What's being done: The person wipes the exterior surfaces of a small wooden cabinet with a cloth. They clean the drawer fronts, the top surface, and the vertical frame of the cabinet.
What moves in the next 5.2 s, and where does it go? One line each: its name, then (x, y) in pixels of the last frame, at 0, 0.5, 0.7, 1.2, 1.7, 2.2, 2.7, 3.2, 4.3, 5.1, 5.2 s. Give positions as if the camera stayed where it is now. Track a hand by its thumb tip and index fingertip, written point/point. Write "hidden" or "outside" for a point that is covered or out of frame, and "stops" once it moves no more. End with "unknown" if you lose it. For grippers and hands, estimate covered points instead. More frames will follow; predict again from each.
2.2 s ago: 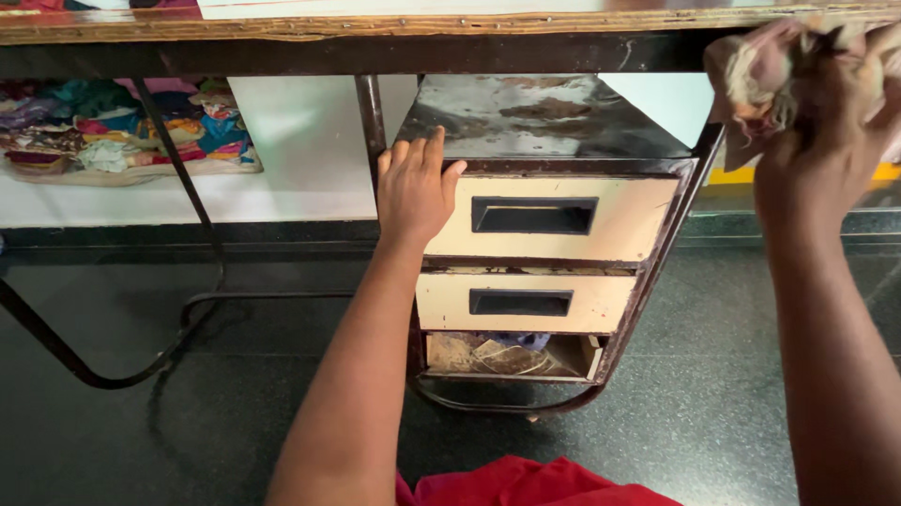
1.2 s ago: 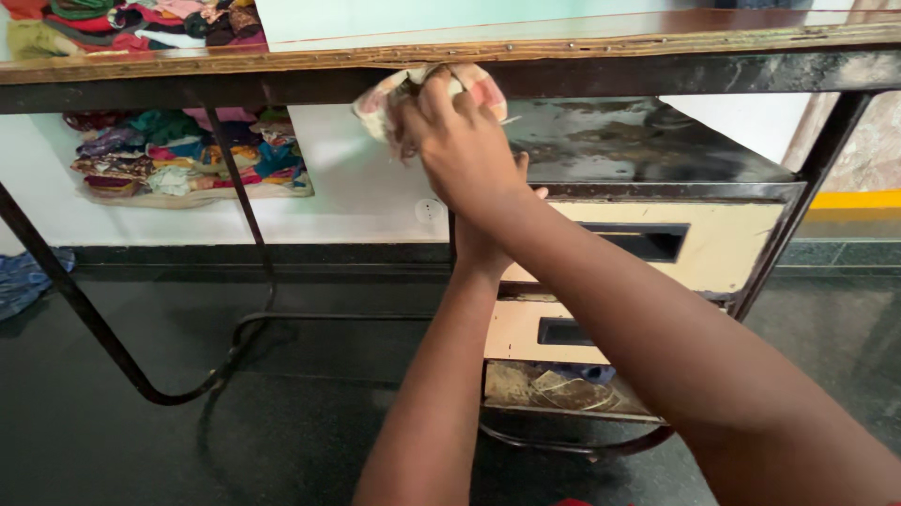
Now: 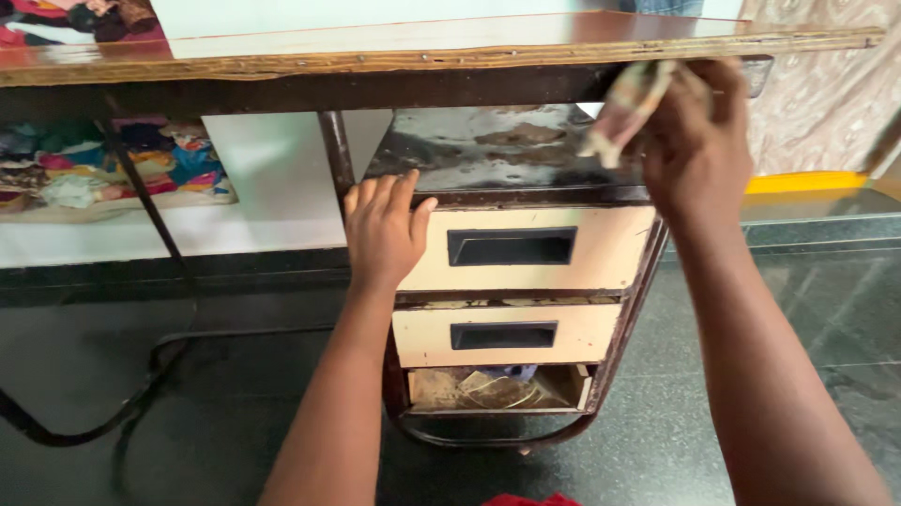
beige and pink cloth: (645, 105) (667, 167) (666, 209) (671, 144) (649, 193) (634, 288) (614, 354) (605, 367) (621, 252) (584, 360) (582, 365)
left hand: (431, 199)/(413, 173) (428, 195)/(411, 175) (429, 197)/(412, 177) (431, 178)/(428, 175) (669, 267)/(652, 211) (653, 346)/(633, 302) (632, 398)/(615, 370) (627, 416)/(611, 374) (643, 317)/(615, 274) (609, 410)/(587, 375) (611, 415)/(585, 376)
right hand: (666, 130)/(657, 85) (707, 192)/(695, 157) (686, 248)/(676, 215) (680, 168)/(711, 136) (655, 228)/(668, 207) (632, 312)/(639, 298) (618, 369)/(624, 358) (603, 382)/(614, 367) (642, 265)/(655, 235) (602, 376)/(611, 352) (599, 382)/(610, 360)

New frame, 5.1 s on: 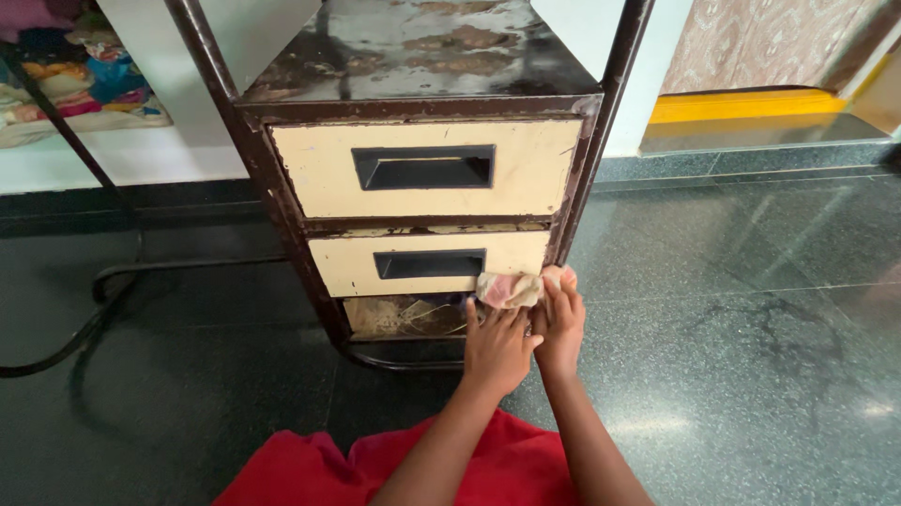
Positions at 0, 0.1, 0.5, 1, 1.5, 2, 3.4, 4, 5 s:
beige and pink cloth: (521, 290) (520, 295) (529, 230) (516, 188) (510, 214) (505, 149) (328, 231) (322, 150) (537, 183)
left hand: (540, 338)/(523, 304) (542, 343)/(521, 305) (548, 303)/(522, 252) (536, 299)/(504, 239) (535, 304)/(503, 250) (529, 309)/(499, 246) (371, 304)/(330, 267) (366, 270)/(307, 213) (503, 260)/(507, 195)
right hand: (538, 305)/(549, 281) (536, 311)/(548, 289) (548, 245)/(561, 216) (526, 204)/(523, 169) (511, 225)/(511, 201) (521, 153)/(504, 127) (338, 256)/(309, 223) (334, 160)/(303, 121) (541, 213)/(545, 179)

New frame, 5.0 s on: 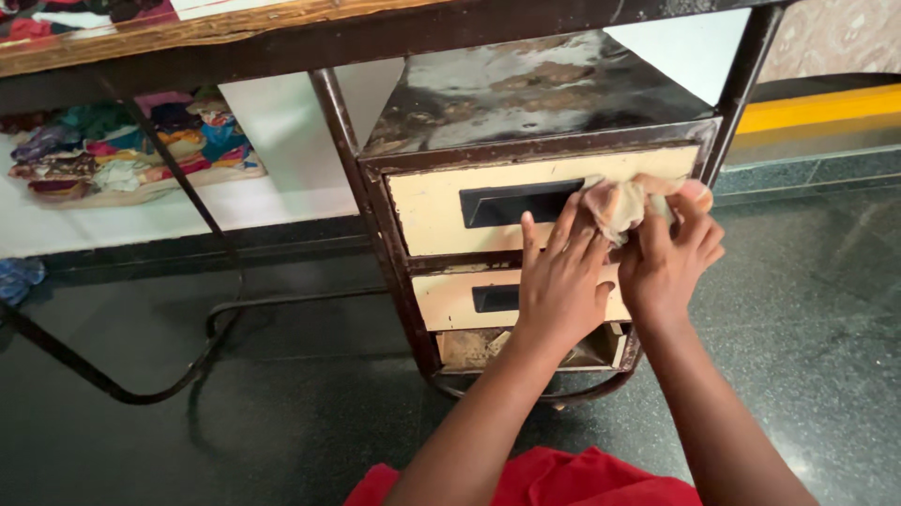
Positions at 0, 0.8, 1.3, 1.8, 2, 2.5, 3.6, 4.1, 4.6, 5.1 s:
beige and pink cloth: (636, 205) (510, 246) (403, 268) (463, 270) (503, 265) (617, 258) (410, 268) (358, 147) (355, 139) (392, 265)
left hand: (603, 285)/(607, 220) (490, 303)/(475, 265) (439, 319)/(407, 288) (475, 327)/(447, 295) (512, 331)/(492, 283) (585, 312)/(587, 274) (445, 320)/(403, 273) (412, 217)/(351, 165) (405, 206)/(335, 149) (423, 321)/(389, 281)
right hand: (639, 236)/(644, 201) (514, 264)/(527, 228) (418, 297)/(401, 256) (486, 285)/(472, 257) (529, 284)/(516, 259) (641, 278)/(631, 246) (424, 289)/(403, 254) (376, 170)/(345, 132) (354, 183)/(320, 139) (380, 303)/(361, 271)

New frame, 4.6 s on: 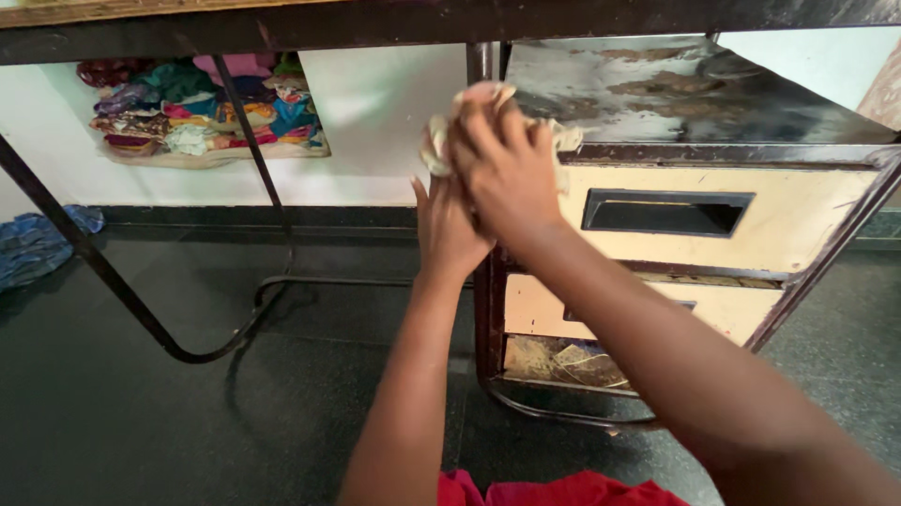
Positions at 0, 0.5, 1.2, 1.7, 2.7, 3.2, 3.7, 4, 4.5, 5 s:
beige and pink cloth: (486, 129) (481, 264) (490, 284) (519, 167) (579, 261) (695, 268) (802, 233) (797, 190) (639, 183) (518, 182)
left hand: (519, 205)/(460, 138) (504, 326)/(473, 279) (526, 345)/(483, 294) (546, 261)/(503, 191) (607, 345)/(580, 284) (694, 359)/(693, 281) (756, 307)/(801, 251) (720, 258)/(762, 210) (600, 256)/(601, 199) (520, 276)/(489, 226)
right hand: (477, 174)/(455, 124) (466, 301)/(452, 266) (501, 327)/(475, 286) (531, 198)/(518, 159) (602, 289)/(591, 258) (715, 298)/(712, 269) (809, 276)/(819, 251) (821, 229)/(819, 203) (661, 202)/(662, 173) (505, 206)/(494, 174)

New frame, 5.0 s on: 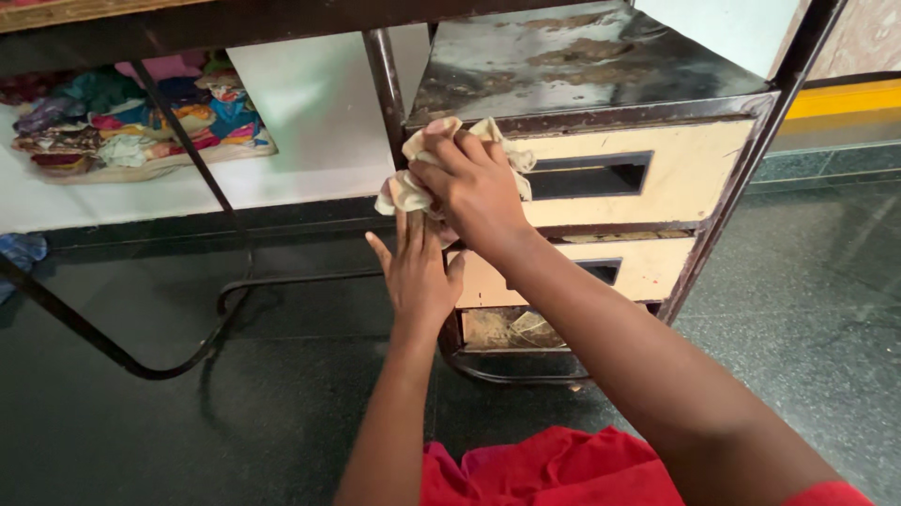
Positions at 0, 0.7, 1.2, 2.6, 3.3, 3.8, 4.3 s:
beige and pink cloth: (443, 166) (575, 139) (699, 129) (649, 277) (568, 252) (463, 265) (466, 299)
left hand: (461, 255)/(426, 211) (595, 226)/(568, 155) (690, 217)/(688, 153) (646, 343)/(647, 300) (548, 301)/(539, 263) (463, 318)/(435, 271) (497, 353)/(458, 308)
right hand: (431, 190)/(415, 161) (596, 161)/(590, 128) (717, 143)/(731, 113) (659, 293)/(691, 262) (588, 272)/(586, 236) (465, 290)/(454, 252) (466, 329)/(451, 293)

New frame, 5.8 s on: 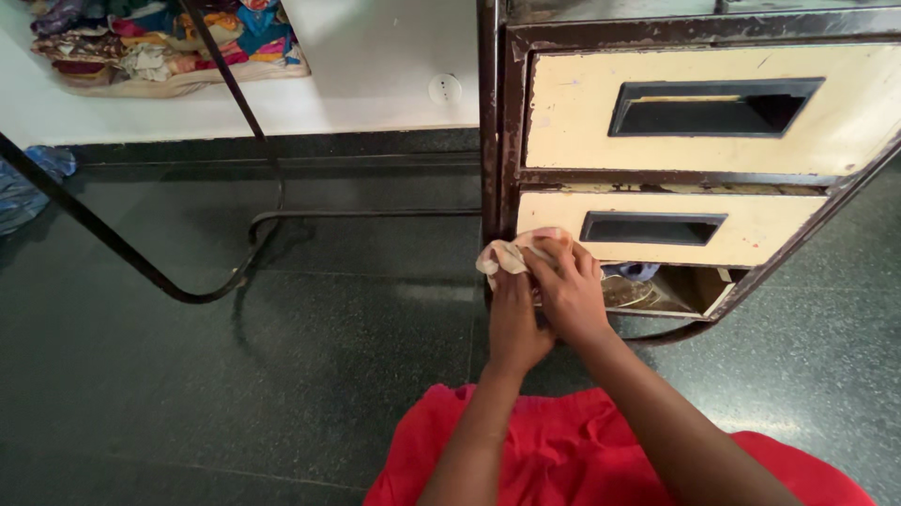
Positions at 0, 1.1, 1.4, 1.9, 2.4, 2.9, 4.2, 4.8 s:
beige and pink cloth: (521, 254) (550, 251) (624, 267) (623, 254) (619, 255) (594, 251) (622, 225) (556, 216)
left hand: (560, 310)/(523, 256) (571, 320)/(549, 270) (608, 342)/(603, 284) (620, 323)/(615, 271) (626, 331)/(615, 270) (615, 326)/(603, 275) (625, 331)/(605, 263) (617, 316)/(590, 264)
right hand: (537, 280)/(525, 250) (556, 274)/(545, 242) (639, 279)/(632, 257) (642, 252)/(647, 222) (641, 249)/(639, 223) (610, 264)/(597, 232) (642, 230)/(637, 203) (563, 241)/(549, 210)

